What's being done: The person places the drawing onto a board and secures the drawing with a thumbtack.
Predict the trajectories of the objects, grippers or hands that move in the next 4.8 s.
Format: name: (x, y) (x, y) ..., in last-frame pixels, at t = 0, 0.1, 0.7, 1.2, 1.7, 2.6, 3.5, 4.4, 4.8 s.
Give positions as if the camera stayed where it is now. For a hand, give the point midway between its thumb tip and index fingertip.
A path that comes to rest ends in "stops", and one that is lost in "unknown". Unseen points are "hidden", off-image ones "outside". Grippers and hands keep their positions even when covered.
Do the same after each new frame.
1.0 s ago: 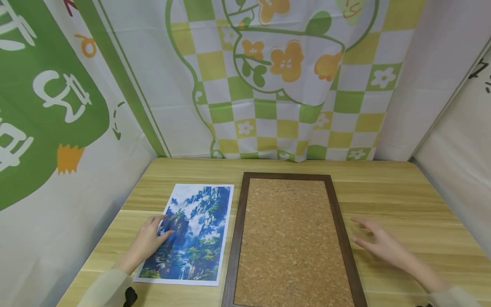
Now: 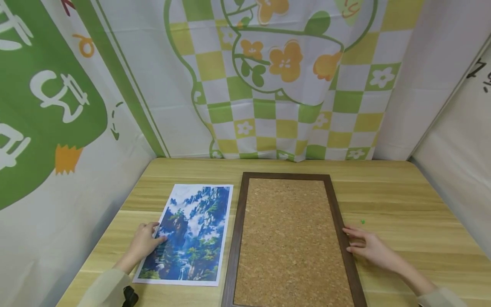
landscape drawing on paper: (190, 233) (190, 233) (190, 232) (192, 232) (192, 228) (198, 217) (246, 220) (283, 225) (289, 229)
left hand: (157, 229) (157, 229) (155, 232) (152, 233) (154, 229) (158, 220) (203, 220) (236, 222) (243, 224)

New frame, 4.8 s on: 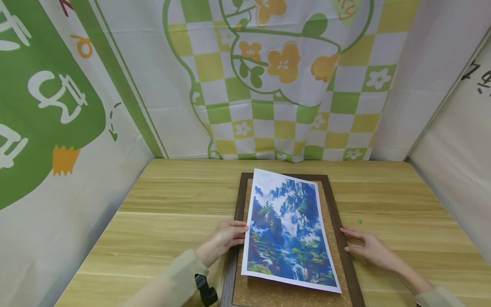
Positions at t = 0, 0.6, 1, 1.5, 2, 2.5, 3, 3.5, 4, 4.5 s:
left hand: (242, 224) (244, 228) (245, 230) (245, 231) (245, 231) (245, 230) (245, 228) (252, 232) (254, 245) (255, 248)
right hand: (332, 235) (332, 234) (332, 235) (332, 235) (332, 234) (332, 235) (337, 231) (352, 216) (352, 215) (350, 219)

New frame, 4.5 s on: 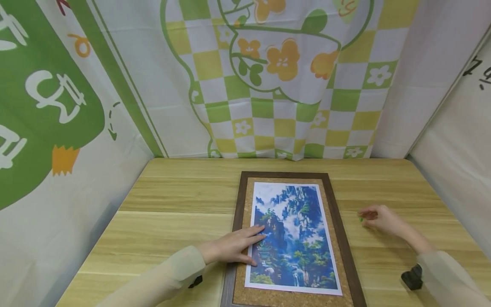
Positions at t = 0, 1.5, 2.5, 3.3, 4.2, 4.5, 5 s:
small green thumbtack: (361, 220) (358, 220) (326, 194) (295, 183) (285, 185) stops
right hand: (350, 218) (348, 219) (318, 193) (289, 180) (279, 181) stops

